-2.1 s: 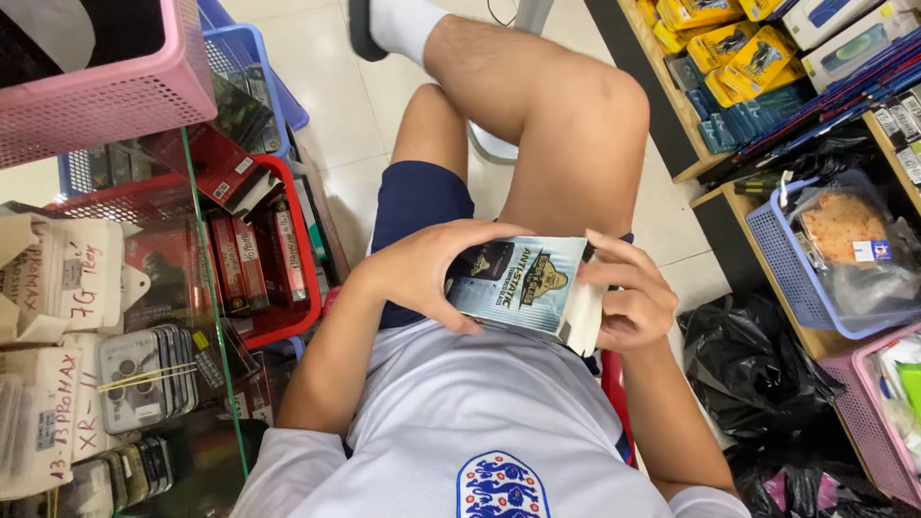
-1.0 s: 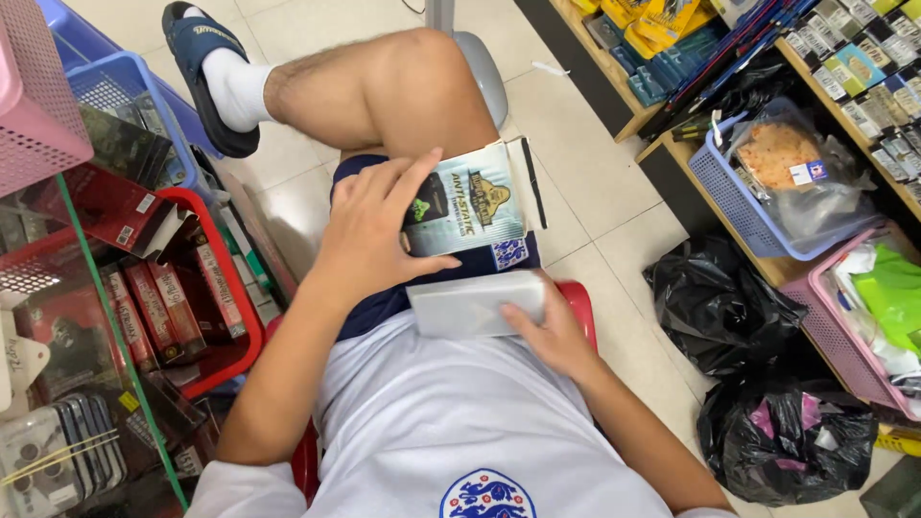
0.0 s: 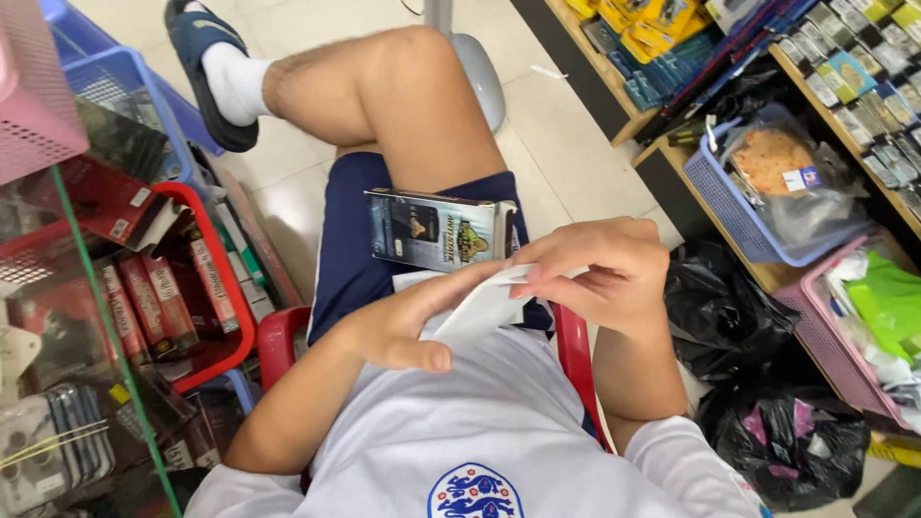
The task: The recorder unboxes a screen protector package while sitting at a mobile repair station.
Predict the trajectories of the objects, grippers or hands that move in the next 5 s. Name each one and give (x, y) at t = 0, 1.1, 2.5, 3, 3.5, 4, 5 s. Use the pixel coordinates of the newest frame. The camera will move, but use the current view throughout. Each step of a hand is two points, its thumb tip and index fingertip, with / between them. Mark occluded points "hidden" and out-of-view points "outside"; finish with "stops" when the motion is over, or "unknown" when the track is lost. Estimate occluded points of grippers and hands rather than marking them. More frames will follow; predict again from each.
white protective sleeve: (484, 307) (406, 206) (405, 197) (422, 253) (434, 256) (431, 252) (411, 248)
black glass screen protector: hidden (620, 244) (440, 249) (507, 234) (554, 214) (538, 201) hidden
left hand: (457, 352)/(505, 265) (420, 240)/(454, 241) (397, 230)/(471, 249) (421, 247)/(421, 234) (434, 268)/(424, 249) (428, 264)/(423, 247) (419, 243)/(416, 228)
right hand: (522, 281)/(536, 268) (715, 172)/(704, 170) (450, 207)/(440, 159) (530, 217)/(536, 190) (627, 209)/(675, 182) (606, 190)/(654, 160) (447, 262)/(441, 220)

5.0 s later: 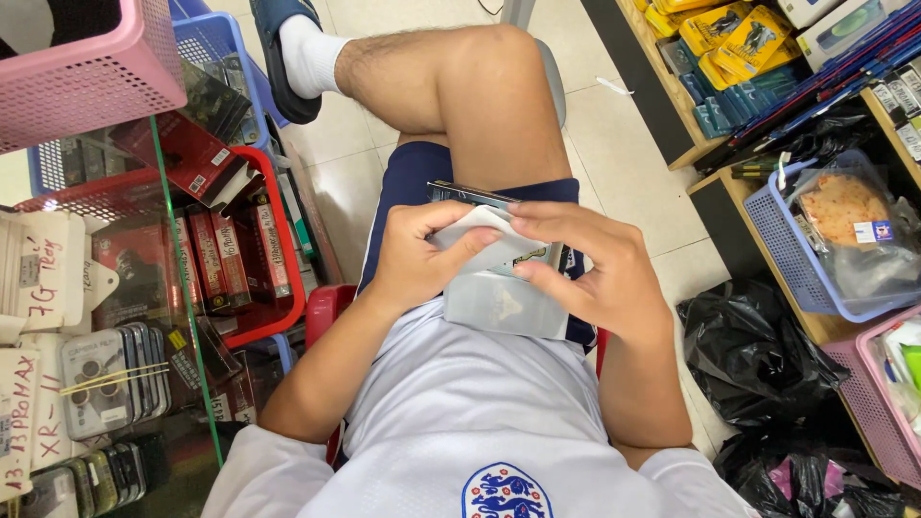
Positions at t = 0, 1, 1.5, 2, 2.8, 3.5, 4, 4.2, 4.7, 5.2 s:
anti-static screen protector box: (472, 197) (454, 231) (448, 238) (456, 230) (459, 237) (459, 240) (469, 209) (477, 212) (486, 234) (486, 234)
white protective sleeve: (486, 240) (583, 214) (566, 213) (558, 216) (554, 234) (556, 232) hidden hidden hidden hidden
white protective sleeve: hidden hidden hidden hidden hidden hidden hidden (513, 290) (544, 286) (533, 292)
left hand: (492, 236)/(490, 222) (484, 257)/(479, 195) (480, 261)/(477, 203) (478, 259)/(482, 195) (475, 265)/(488, 164) (477, 270)/(496, 166) (490, 246)/(493, 149) (506, 256)/(510, 167) (517, 238)/(521, 208) (530, 324)/(564, 304)
right hand: (523, 259)/(527, 217) (616, 239)/(660, 225) (595, 236)/(635, 223) (585, 237)/(620, 223) (593, 249)/(621, 217) (590, 243)/(620, 210) (545, 318)/(579, 244) (567, 293)/(580, 265) (624, 275)/(627, 263) (555, 288)/(575, 256)

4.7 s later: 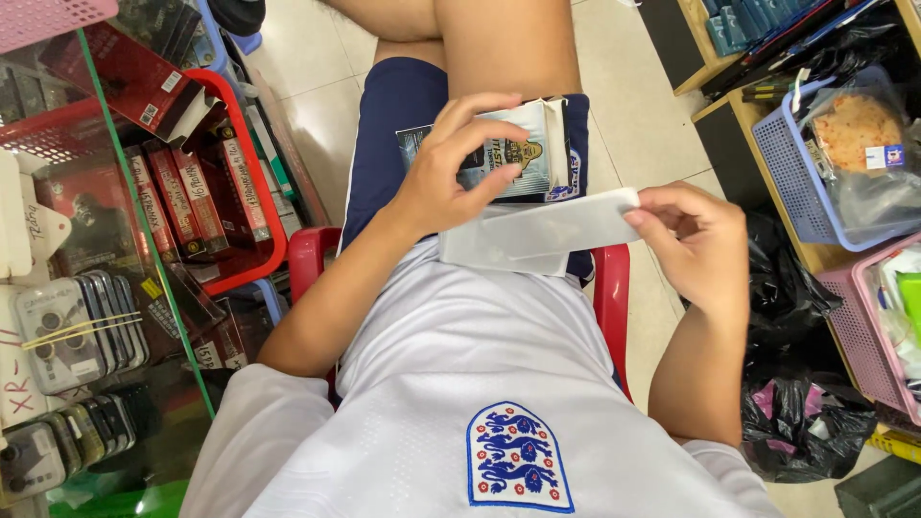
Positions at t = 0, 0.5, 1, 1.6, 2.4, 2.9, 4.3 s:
white protective sleeve: (544, 227) (537, 230) (535, 225) (391, 106) (393, 76) (353, 97) (486, 180)
black glass screen protector: hidden hidden hidden (705, 129) (445, 126) (421, 124) (676, 128)
left hand: (517, 173)/(522, 138) (533, 266)/(568, 244) (536, 259)/(568, 227) (433, 148)/(471, 130) (384, 93)/(472, 99) (357, 115)/(442, 88) (470, 176)/(475, 156)
right hand: (630, 214)/(634, 200) (564, 225)/(588, 187) (609, 183)/(593, 193) (823, 115)/(793, 105) (430, 272)/(402, 214) (443, 312)/(392, 236) (791, 130)/(813, 93)

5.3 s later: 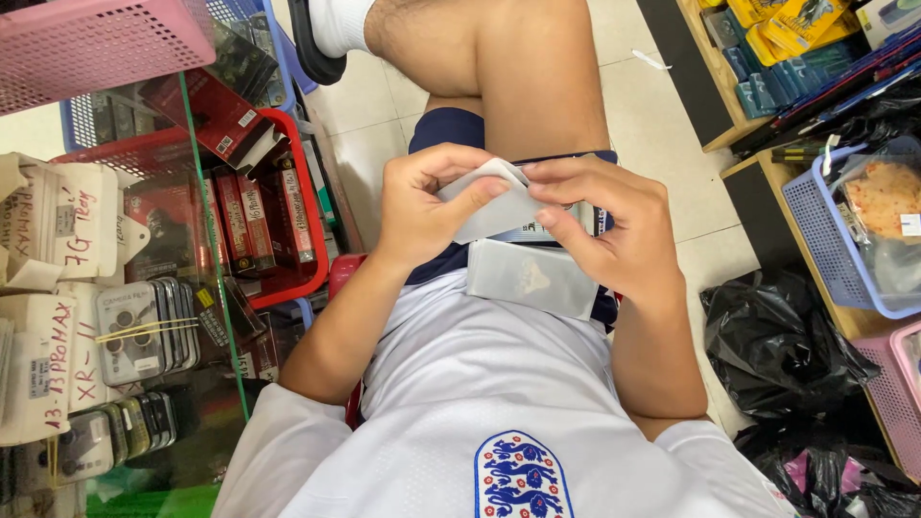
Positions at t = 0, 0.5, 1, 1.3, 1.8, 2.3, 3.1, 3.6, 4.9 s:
anti-static screen protector box: (547, 219) (535, 193) (518, 174) (497, 162) (501, 167) (534, 176) (522, 209) stops
white protective sleeve: (489, 201) (668, 171) (654, 154) (612, 164) (581, 188) hidden hidden hidden hidden
white protective sleeve: hidden hidden hidden hidden hidden hidden (552, 243) (536, 238) (530, 237)
left hand: (496, 183)/(497, 166) (553, 239)/(572, 173) (525, 218)/(533, 120) (511, 187)/(494, 98) (512, 198)/(520, 122) (540, 228)/(554, 121) (570, 287)/(608, 224) (541, 262)/(575, 218) (530, 259)/(554, 246)
right hand: (546, 204)/(545, 188) (713, 159)/(747, 152) (697, 171)/(740, 158) (658, 205)/(714, 193) (610, 188)/(663, 173) (556, 276)/(595, 239) (574, 227)/(608, 196) (594, 221)/(598, 207) (580, 228)/(577, 226)

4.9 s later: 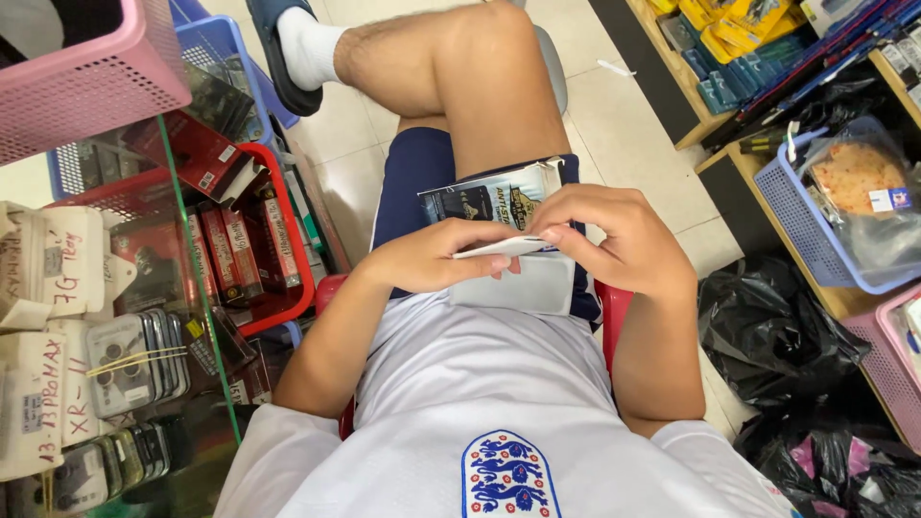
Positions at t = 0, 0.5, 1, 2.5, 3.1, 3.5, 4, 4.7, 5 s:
white protective sleeve: (504, 246) (500, 248) (506, 265) (502, 260) (416, 145) (417, 151) (444, 172) (516, 229) (507, 249)
black glass screen protector: hidden hidden (551, 244) (528, 281) (450, 181) (451, 183) (474, 206) (541, 242) (549, 255)
left hand: (506, 267)/(529, 253) (506, 267)/(530, 250) (510, 299)/(532, 278) (482, 304)/(557, 267) (401, 182)/(463, 178) (406, 188)/(469, 178) (437, 197)/(488, 205) (514, 258)/(542, 272) (509, 253)/(514, 240)
right hand: (548, 233)/(544, 232) (543, 249)/(545, 234) (553, 254)/(555, 237) (566, 222)/(559, 201) (439, 354)/(409, 274) (444, 352)/(414, 269) (510, 264)/(451, 191) (561, 212)/(557, 170) (559, 249)/(551, 222)

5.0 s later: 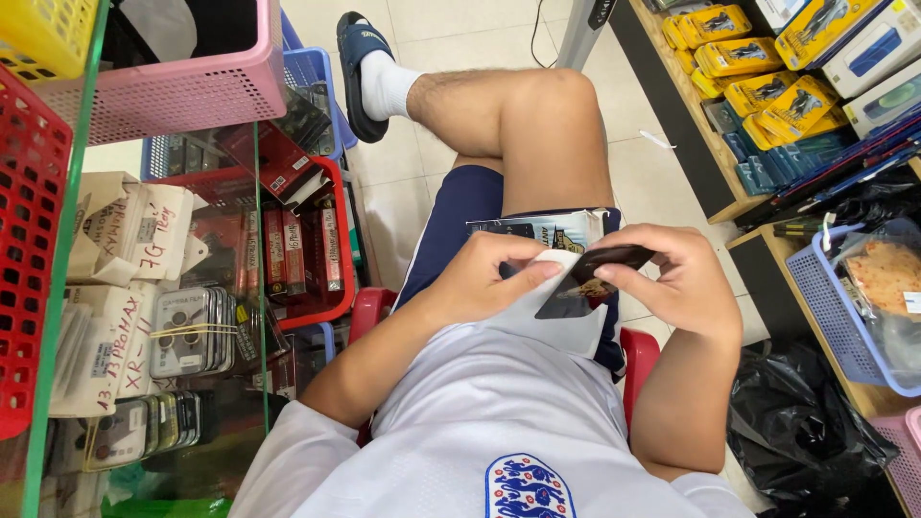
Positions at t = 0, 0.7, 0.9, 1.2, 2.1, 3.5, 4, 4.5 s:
anti-static screen protector box: (535, 235) (535, 235) (535, 235) (535, 235) (535, 235) (553, 194) (514, 173) (517, 189)
white protective sleeve: (551, 269) (525, 271) (526, 275) (522, 269) (520, 249) (664, 178) (607, 209) (584, 215)
black glass screen protector: (590, 281) (658, 235) (634, 223) (630, 221) (577, 217) hidden hidden hidden
left hand: (553, 273)/(559, 261) (528, 255)/(538, 227) (529, 251)/(534, 236) (526, 244)/(529, 235) (519, 232)/(525, 223) (538, 241)/(548, 153) (505, 210)/(498, 149) (512, 228)/(521, 161)
right hand: (600, 276)/(596, 250) (732, 230)/(771, 219) (683, 201)/(745, 184) (678, 200)/(739, 193) (596, 231)/(625, 189) (736, 181)/(783, 139) (667, 219)/(675, 194) (603, 223)/(638, 175)

